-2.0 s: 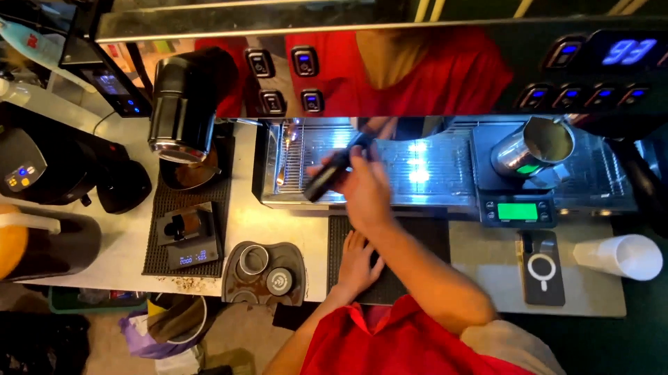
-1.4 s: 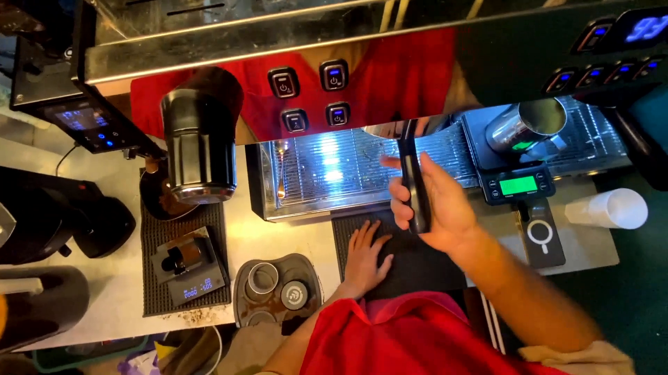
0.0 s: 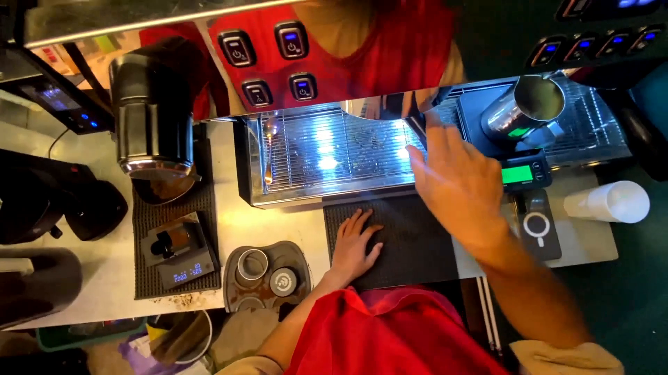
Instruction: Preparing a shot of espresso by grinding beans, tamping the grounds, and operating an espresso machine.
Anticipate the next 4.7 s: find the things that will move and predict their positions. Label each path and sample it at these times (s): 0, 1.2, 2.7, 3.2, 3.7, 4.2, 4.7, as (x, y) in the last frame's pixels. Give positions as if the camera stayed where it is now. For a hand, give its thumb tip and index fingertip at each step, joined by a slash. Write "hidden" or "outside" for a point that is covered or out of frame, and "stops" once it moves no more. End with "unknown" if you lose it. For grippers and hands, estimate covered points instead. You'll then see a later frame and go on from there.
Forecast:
black-handled portafilter: (417, 123) (440, 145) (440, 145) (440, 145) (440, 145) (440, 145) hidden
black-handled portafilter: (639, 130) (639, 130) (639, 130) (639, 130) (510, 127) (537, 157) (314, 309)
black scale with green display: (516, 162) (519, 157) (374, 182) stops
small steel pitcher: (523, 109) (528, 112) (369, 141) stops
left hand: (380, 242)/(380, 228) (502, 193)/(469, 159) (374, 248)/(368, 227) (400, 230)/(396, 222) (455, 228)/(450, 221) (419, 252)/(419, 247) (230, 370)/(229, 365)
right hand: (414, 146)/(429, 121) (539, 160)/(538, 138) (416, 228)/(412, 227) outside (522, 107)/(520, 102) (547, 183)/(521, 169) (327, 317)/(315, 326)

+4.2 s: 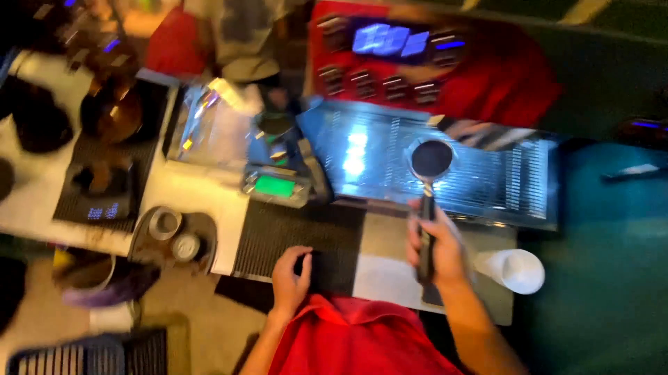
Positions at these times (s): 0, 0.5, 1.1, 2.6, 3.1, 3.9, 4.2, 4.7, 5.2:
black-handled portafilter: (428, 198) (188, 277) (99, 273) (88, 286) (78, 282) (109, 289) (155, 280) (218, 247) (146, 219)
brown cleaning cloth: (81, 271) (81, 271) (52, 281) (82, 276) (98, 269) (68, 298) (66, 267) stops
metal dosing ring: (165, 223) (165, 223) (165, 223) (165, 223) (165, 223) (165, 223) (165, 223) (169, 234) (97, 204)
left hand: (307, 256)/(311, 252) (108, 315)/(112, 310) outside/(25, 286) (38, 283)/(44, 283) (65, 293)/(69, 276) (15, 293)/(7, 276) (118, 259)/(120, 235) (181, 263)/(172, 213) (86, 214)/(88, 182)
right hand: (422, 224)/(410, 205) (187, 287)/(179, 293) (101, 292)/(91, 272) (69, 302)/(72, 300) (56, 299)/(59, 299) (95, 312)/(92, 303) (133, 300)/(144, 286) (205, 262)/(219, 248) (125, 228)/(140, 216)

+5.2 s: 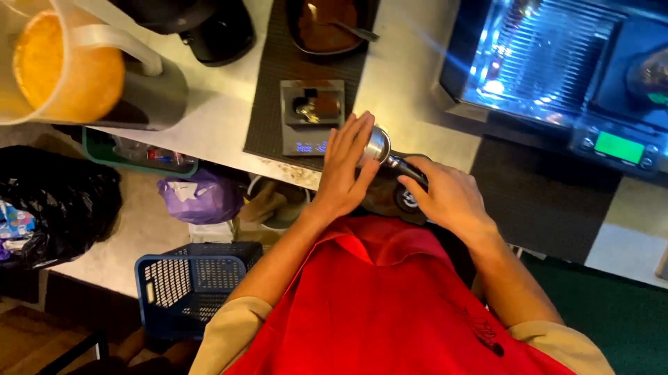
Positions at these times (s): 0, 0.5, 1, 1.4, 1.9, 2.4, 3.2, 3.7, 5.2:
black-handled portafilter: (395, 164) (363, 136) (322, 98) (330, 97) stops
metal dosing ring: (374, 146) (340, 115) (295, 97) stops
metal spoon: (344, 26) (344, 26) (344, 26) (344, 26) (344, 26) (359, 6) (352, 12) outside (356, 42)
left hand: (378, 159)/(377, 118) (331, 156)/(310, 86) (289, 127)/(282, 79) (270, 120)/(245, 80) (255, 117)/(248, 100) stops
right hand: (406, 178)/(406, 161) (365, 153)/(370, 138) (332, 106)/(331, 94) (324, 181)/(330, 145) (352, 35)/(378, 6) (375, 33)/(375, 22) (360, 26)/(353, 17) (380, 18)/(375, 8) (382, 42)/(376, 43)

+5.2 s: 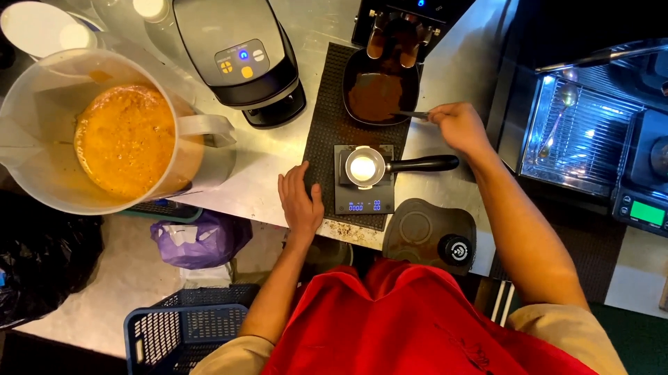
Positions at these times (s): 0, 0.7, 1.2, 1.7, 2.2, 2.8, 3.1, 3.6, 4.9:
metal spoon: (409, 114) (421, 128) (414, 114) (410, 103) (426, 84) (400, 113) (415, 109) (410, 172) (393, 112)
right hand: (434, 115)/(427, 115) (471, 131)/(456, 135) (466, 176)/(459, 168) (430, 113)/(425, 106) (451, 98)/(447, 93) (425, 115)/(419, 115) (455, 114)/(447, 112) (449, 197)/(438, 187) (424, 117)/(418, 118)

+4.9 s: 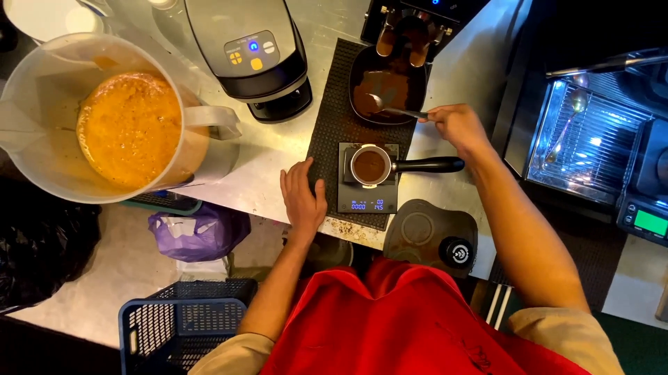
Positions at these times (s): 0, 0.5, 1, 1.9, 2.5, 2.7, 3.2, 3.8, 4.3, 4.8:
black-handled portafilter: (400, 166) (400, 166) (400, 166) (400, 166) (400, 166) (400, 166) (400, 166) (396, 167) (444, 258) (407, 286)
metal dosing ring: (371, 165) (371, 165) (371, 165) (371, 165) (371, 165) (371, 165) (371, 165) (371, 165) (439, 234) hidden
metal spoon: (399, 110) (413, 154) (440, 91) (403, 111) (419, 131) (418, 166) (437, 108) (391, 102) stops
left hand: (321, 177)/(311, 159) (319, 179)/(311, 161) (320, 179)/(313, 161) (321, 178)/(311, 160) (319, 179)/(311, 161) (320, 180)/(312, 162) (321, 179)/(313, 161) (321, 179)/(311, 161) (326, 189)/(313, 167) (423, 301)/(442, 259)
right hand: (431, 117)/(424, 117) (458, 162)/(448, 169) (469, 116)/(470, 110) (435, 114)/(429, 116) (480, 137)/(461, 145) (458, 183)/(449, 176) (478, 124)/(473, 118) (406, 153)/(423, 175) (451, 280)/(441, 291) (410, 303)/(395, 314)

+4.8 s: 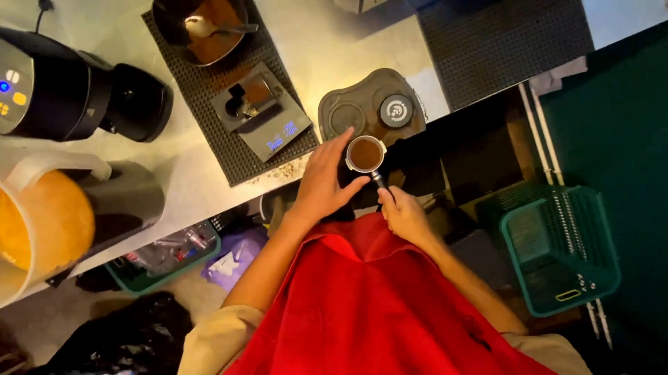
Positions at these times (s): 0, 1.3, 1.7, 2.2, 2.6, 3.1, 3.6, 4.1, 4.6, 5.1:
black-handled portafilter: (376, 175) (376, 173) (376, 170) (377, 170) (377, 172) (382, 170) (378, 174) (157, 125) (137, 117) (134, 121)
round black coffee distributor: (396, 110) (398, 108) (358, 160) (361, 159) (366, 158) (373, 147) (403, 115) stops
left hand: (370, 178)/(354, 128) (400, 135)/(403, 89) (366, 183)/(359, 139) (368, 180)/(360, 142) (378, 173)/(371, 154) (382, 168)/(380, 127) (392, 160)/(378, 136) (238, 160)/(215, 154) stops
right hand: (383, 188)/(381, 207) (388, 182)/(397, 196) (391, 178)/(398, 192) (391, 180)/(400, 191) (393, 177)/(401, 191) (394, 177)/(401, 192) (379, 176)/(398, 191) (162, 135)/(174, 149) (126, 134)/(152, 140) (124, 136)/(148, 142)

